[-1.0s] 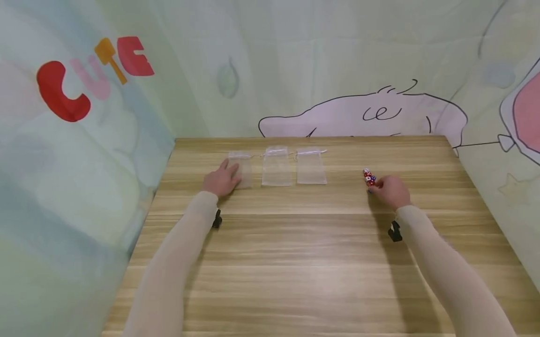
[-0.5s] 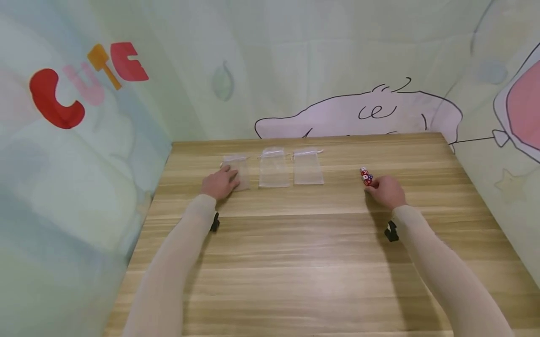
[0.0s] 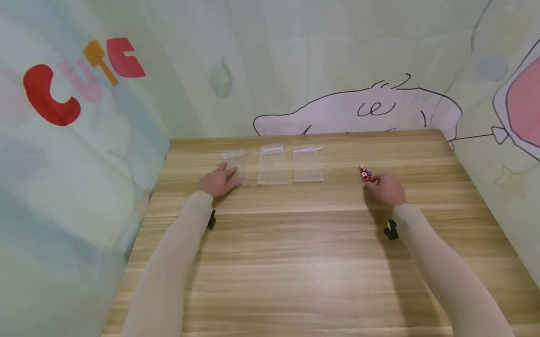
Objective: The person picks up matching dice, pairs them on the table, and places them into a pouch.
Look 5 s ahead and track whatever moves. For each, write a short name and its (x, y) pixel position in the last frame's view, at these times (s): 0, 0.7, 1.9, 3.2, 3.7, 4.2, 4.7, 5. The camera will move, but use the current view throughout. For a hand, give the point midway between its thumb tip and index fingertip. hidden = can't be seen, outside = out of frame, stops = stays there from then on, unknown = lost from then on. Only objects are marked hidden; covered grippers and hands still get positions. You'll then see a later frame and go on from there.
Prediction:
blue die: hidden (345, 194) (327, 226) stops
blue die: (370, 174) (370, 174) (370, 174) (370, 174) (370, 174) (371, 170) (365, 171) (352, 190)
right hand: (355, 184) (334, 195) (315, 222) (363, 173) (358, 176) (359, 173) (353, 173) (340, 192)

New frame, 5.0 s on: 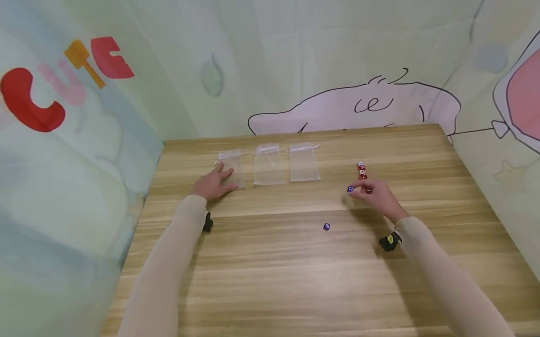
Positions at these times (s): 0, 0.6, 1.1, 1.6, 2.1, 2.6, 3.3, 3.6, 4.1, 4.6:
blue die: (350, 189) (337, 221) stops
sheer white drawstring pouch: (232, 168) (232, 168) (232, 168) (231, 169) (229, 167) (250, 162) (288, 183) (289, 188) (290, 195) (294, 199)
left hand: (226, 176) (227, 176) (226, 176) (223, 176) (220, 175) (241, 173) (275, 194) (262, 177) (266, 195) (274, 198)
right hand: (339, 191) (326, 223) (325, 223) (330, 211) (318, 202) (287, 188) (285, 179) (289, 188) (293, 198) (291, 199)

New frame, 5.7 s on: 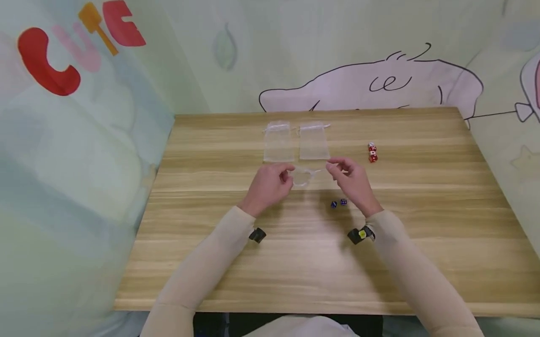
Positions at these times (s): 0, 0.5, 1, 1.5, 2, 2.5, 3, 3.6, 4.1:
blue die: (343, 201) (343, 201) (343, 202) (342, 197) (334, 183) (315, 174) (304, 183) (295, 171) (295, 173)
right hand: (315, 165) (329, 196) (330, 203) (329, 198) (321, 184) (301, 176) (295, 177) (306, 180) (318, 197)

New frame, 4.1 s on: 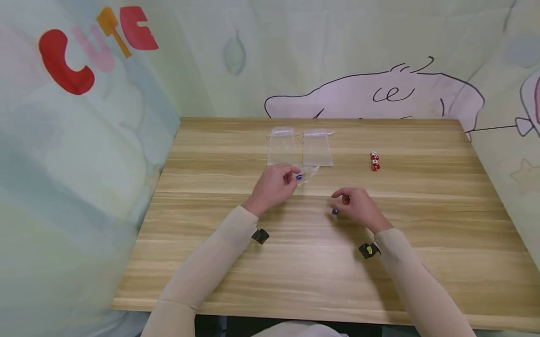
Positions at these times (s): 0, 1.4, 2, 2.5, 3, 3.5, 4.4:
blue die: (335, 212) (333, 200) (321, 183) (305, 176) (301, 179) (303, 182) (309, 187)
blue die: (299, 177) (300, 177) (299, 178) (299, 179) (299, 180) (300, 184) (293, 189)
right hand: (320, 202) (319, 201) (308, 184) (292, 178) (298, 175) (302, 177) (307, 177)

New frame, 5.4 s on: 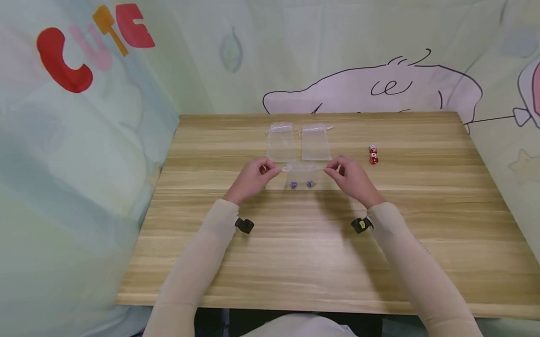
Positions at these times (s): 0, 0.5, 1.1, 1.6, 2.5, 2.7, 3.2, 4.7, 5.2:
blue die: (310, 183) (313, 183) (313, 183) (312, 194) (311, 184) (311, 184) (312, 195) (304, 195) (259, 174)
blue die: (294, 185) (297, 188) (297, 187) (296, 195) (296, 187) (296, 187) (297, 198) (293, 194) (253, 174)
sheer white drawstring pouch: (302, 176) (307, 179) (308, 179) (305, 182) (302, 180) (302, 180) (303, 186) (298, 178) (252, 158)
left hand: (267, 172) (283, 183) (282, 183) (268, 174) (251, 176) (249, 176) (248, 175) (273, 186) (233, 167)
right hand: (315, 170) (317, 171) (317, 172) (322, 169) (336, 171) (337, 171) (336, 173) (302, 192) (315, 191)

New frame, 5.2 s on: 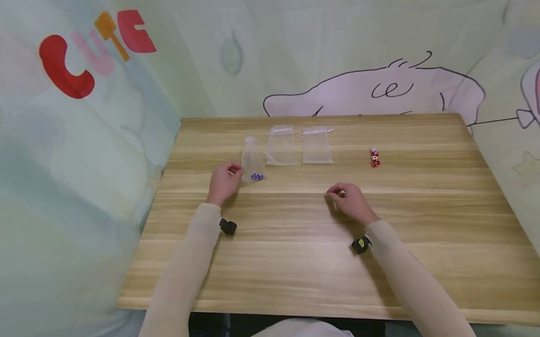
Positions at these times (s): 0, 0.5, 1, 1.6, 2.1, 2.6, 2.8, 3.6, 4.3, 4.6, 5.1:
blue die: (260, 177) (247, 164) (249, 157) stops
blue die: (254, 177) (243, 163) stops
sheer white drawstring pouch: (252, 161) (243, 149) stops
red die: (375, 164) (375, 164) (375, 164) (375, 164) (375, 164) (375, 164) (376, 162) (374, 162) (341, 191) (341, 196) (341, 197)
left hand: (233, 170) (222, 158) (222, 147) (264, 145) (272, 153) stops
right hand: (316, 194) (328, 191) (332, 191) (337, 188) (354, 175) (365, 165) (364, 165) (359, 166) (331, 194) (330, 198) (330, 199)

